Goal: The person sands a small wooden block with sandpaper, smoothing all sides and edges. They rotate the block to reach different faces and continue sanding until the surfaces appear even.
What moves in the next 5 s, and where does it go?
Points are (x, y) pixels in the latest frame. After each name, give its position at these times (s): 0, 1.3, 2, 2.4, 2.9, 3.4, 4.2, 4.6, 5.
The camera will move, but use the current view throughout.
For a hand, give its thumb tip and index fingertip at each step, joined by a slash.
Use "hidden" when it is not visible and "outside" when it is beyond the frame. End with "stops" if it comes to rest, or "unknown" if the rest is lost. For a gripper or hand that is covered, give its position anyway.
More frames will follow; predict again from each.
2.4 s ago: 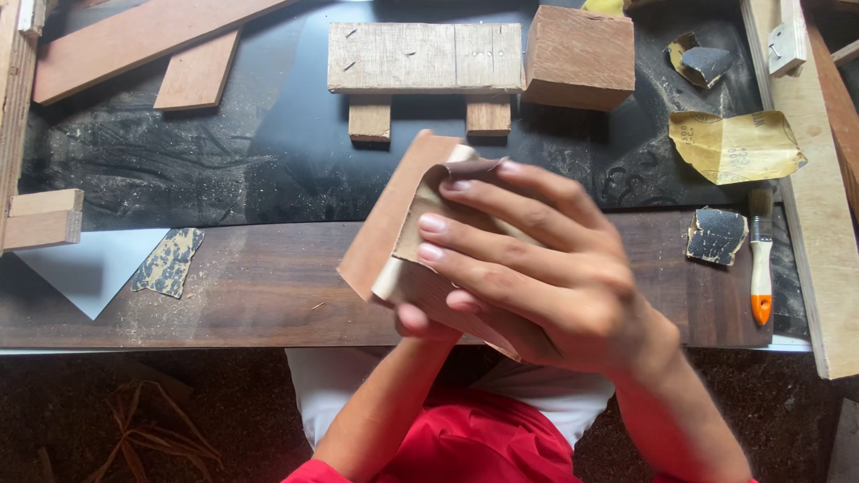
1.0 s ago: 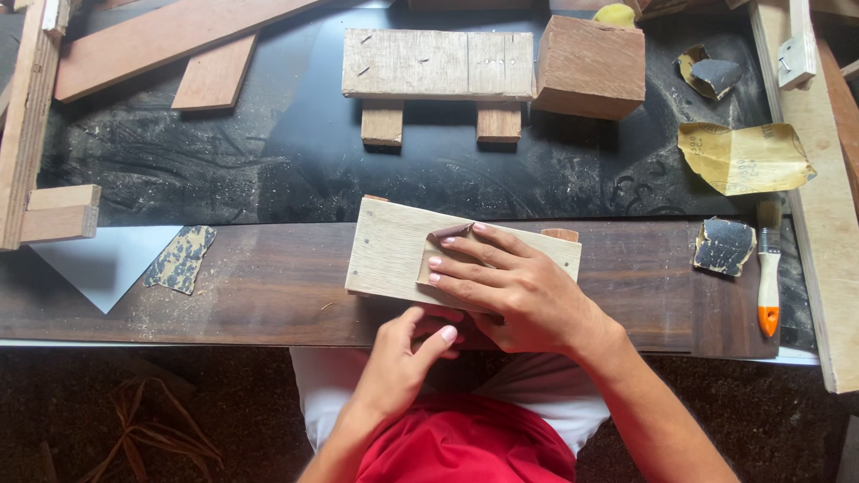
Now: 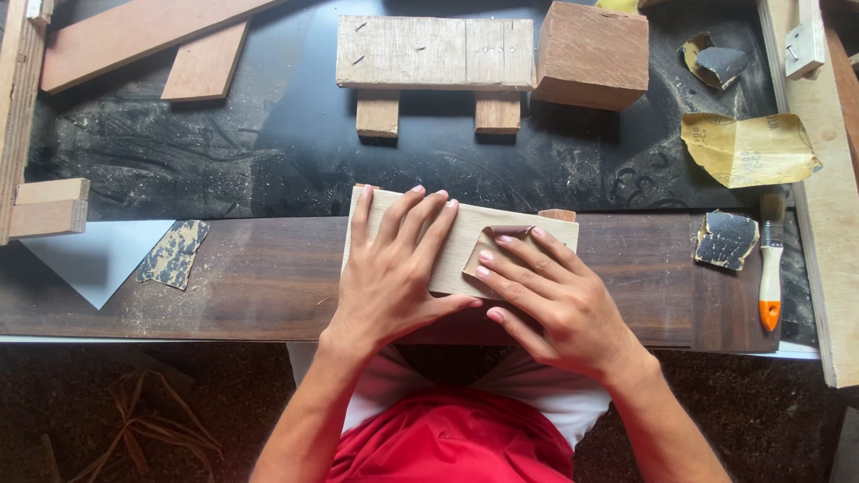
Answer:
folded brown sandpaper: (499, 256) (495, 251) (494, 243) (542, 231) (516, 236) (515, 223) (501, 230) (520, 223) (520, 234)
left hand: (480, 303)/(449, 200) (477, 299)/(447, 202) (479, 301)/(448, 202) (456, 310)/(448, 203) stops
right hand: (492, 310)/(478, 266) (477, 306)/(472, 258) (477, 293)/(470, 250) (518, 274)/(514, 236) (495, 282)/(490, 240) (488, 272)/(484, 229) (476, 284)/(475, 235) (488, 276)/(489, 229) (496, 280)/(494, 236)

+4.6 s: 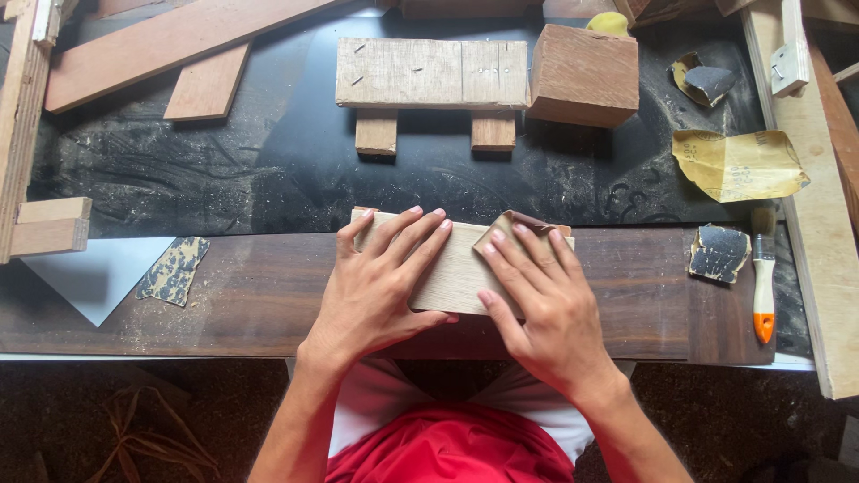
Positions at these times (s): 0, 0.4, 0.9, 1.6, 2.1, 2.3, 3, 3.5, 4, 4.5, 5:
folded brown sandpaper: (513, 241) (513, 252) (496, 264) (491, 258) (491, 257) (490, 258) (490, 258) (489, 259) (489, 259) (493, 280) (522, 269)
right hand: (482, 294)/(483, 248) (490, 298)/(488, 255) (474, 313)/(471, 268) (471, 307)/(462, 267) (469, 307)/(461, 267) (468, 307)/(462, 267) (466, 307)/(462, 267) (465, 309)/(461, 268) (466, 308)/(462, 269) (472, 332)/(466, 283) (490, 326)/(494, 272)

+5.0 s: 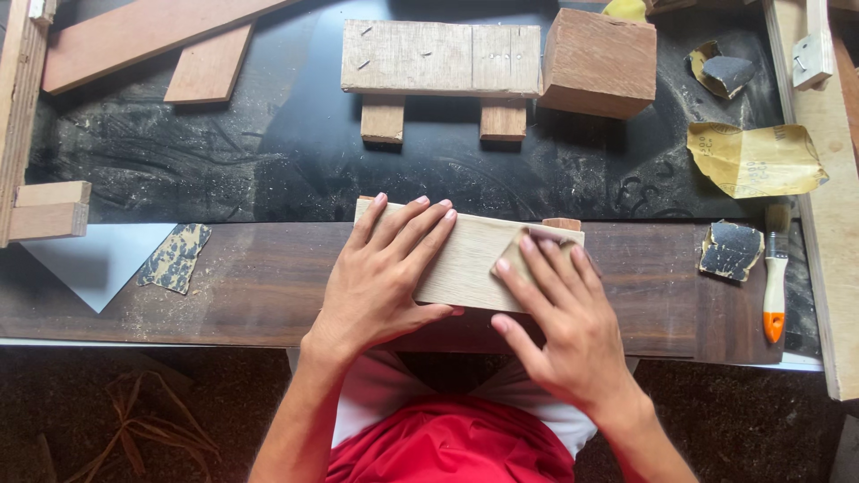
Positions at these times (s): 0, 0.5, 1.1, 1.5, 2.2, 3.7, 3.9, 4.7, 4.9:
small wooden block assembly with plywood top: (466, 259) (467, 259) (468, 259) (468, 259) (470, 260) (535, 248) (538, 252) (512, 248) (513, 252)
folded brown sandpaper: (532, 259) (541, 248) (531, 278) (557, 250) (557, 268) (671, 232) (727, 230) (592, 276) (598, 169)
left hand: (457, 314)/(450, 209) (458, 314)/(450, 210) (456, 312)/(452, 210) (456, 311)/(451, 209) (458, 313)/(454, 209) (464, 311)/(451, 187) (463, 312)/(452, 191) (453, 315)/(435, 192) (453, 314)/(435, 192)
right hand: (497, 317)/(502, 262) (505, 313)/(508, 259) (513, 334)/(507, 290) (537, 297)/(533, 262) (539, 318)/(532, 283) (683, 287)/(680, 269) (733, 309)/(729, 278) (660, 393)/(585, 311) (654, 313)/(592, 227)

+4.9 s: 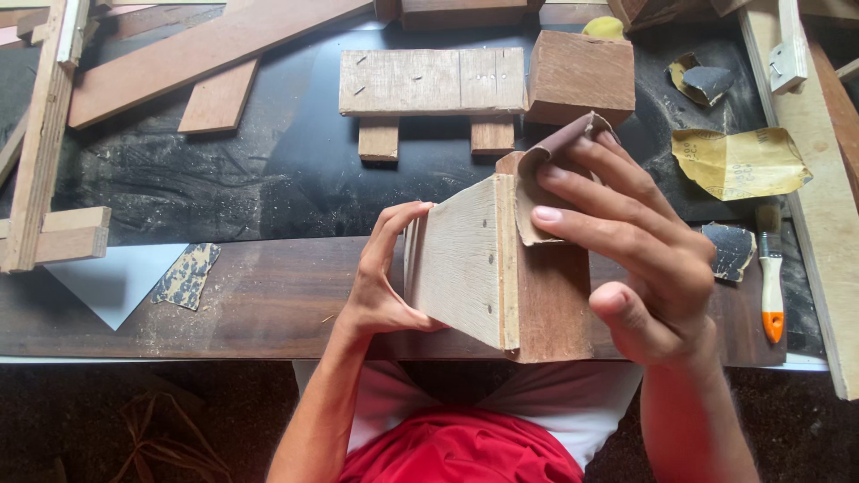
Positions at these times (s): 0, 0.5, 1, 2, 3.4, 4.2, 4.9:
folded brown sandpaper: (556, 181) (541, 198) (530, 176) (545, 280) (565, 231) (548, 287) (567, 297)
right hand: (608, 307)/(558, 234) (580, 329)/(535, 259) (577, 293)/(524, 238) (606, 367)/(541, 314) (615, 334)/(557, 274) (603, 390)/(539, 320) (587, 396)/(559, 345)

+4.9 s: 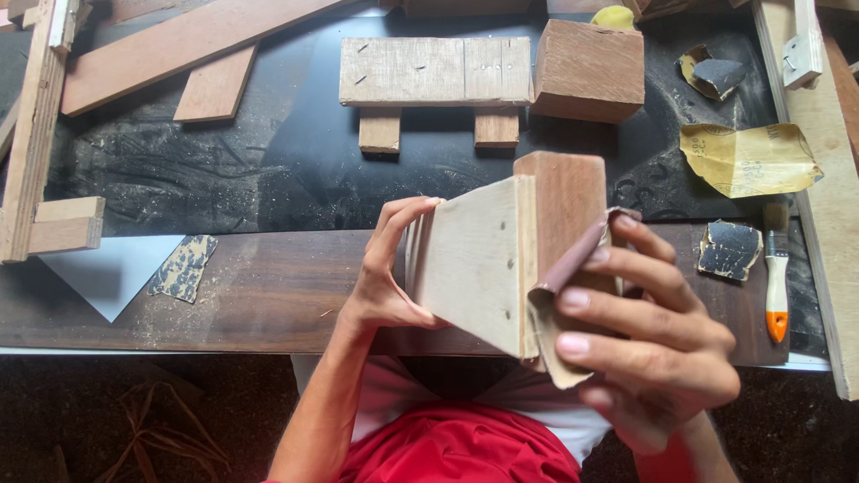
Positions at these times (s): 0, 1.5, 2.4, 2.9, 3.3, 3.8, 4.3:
small wooden block assembly with plywood top: (510, 263) (495, 267) (484, 265) stops
folded brown sandpaper: (572, 295) (538, 274) (515, 288) (528, 300) (523, 304) (524, 306) (513, 306)
left hand: (450, 320)/(431, 205) (497, 371)/(451, 183) (492, 373)/(442, 177) (492, 378)/(442, 178) (493, 376)/(445, 182) (486, 382)/(438, 184) (482, 382)/(433, 186)
right hand: (591, 398)/(563, 344) (596, 383)/(527, 304) (589, 424)/(517, 347) (617, 426)/(533, 358) (619, 427)/(533, 361) (620, 436)/(532, 368) (606, 425)/(523, 369)

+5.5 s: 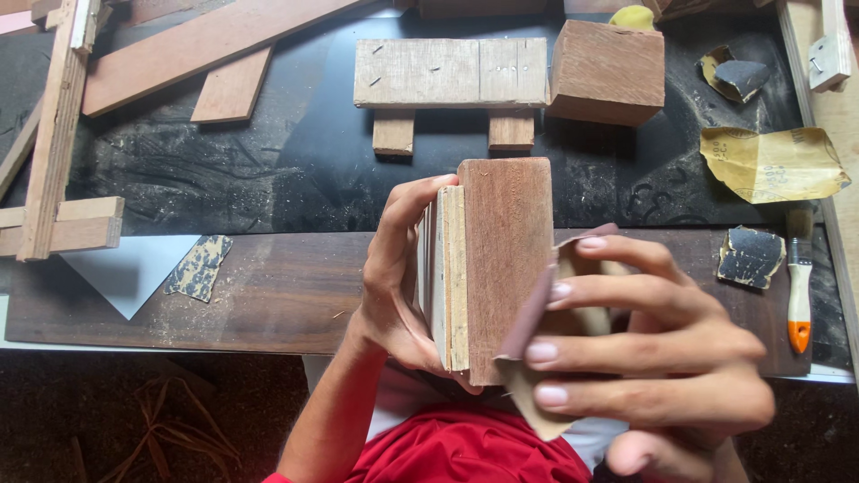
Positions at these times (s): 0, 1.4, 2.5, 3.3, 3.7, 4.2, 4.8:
folded brown sandpaper: (553, 326) (523, 163) (553, 153) (532, 153) (534, 156) (530, 150) (529, 317)
left hand: (484, 382)/(434, 188) (475, 372)/(434, 183) (488, 385)/(446, 187) (483, 406)/(433, 183) (471, 398)/(430, 196) (478, 403)/(440, 197) (458, 406)/(423, 194)
right hand: (633, 459)/(549, 393) (605, 279)/(514, 213) (599, 261)/(531, 183) (578, 266)/(525, 194) (567, 272)/(526, 201) (568, 279)/(508, 193) (536, 413)/(518, 370)

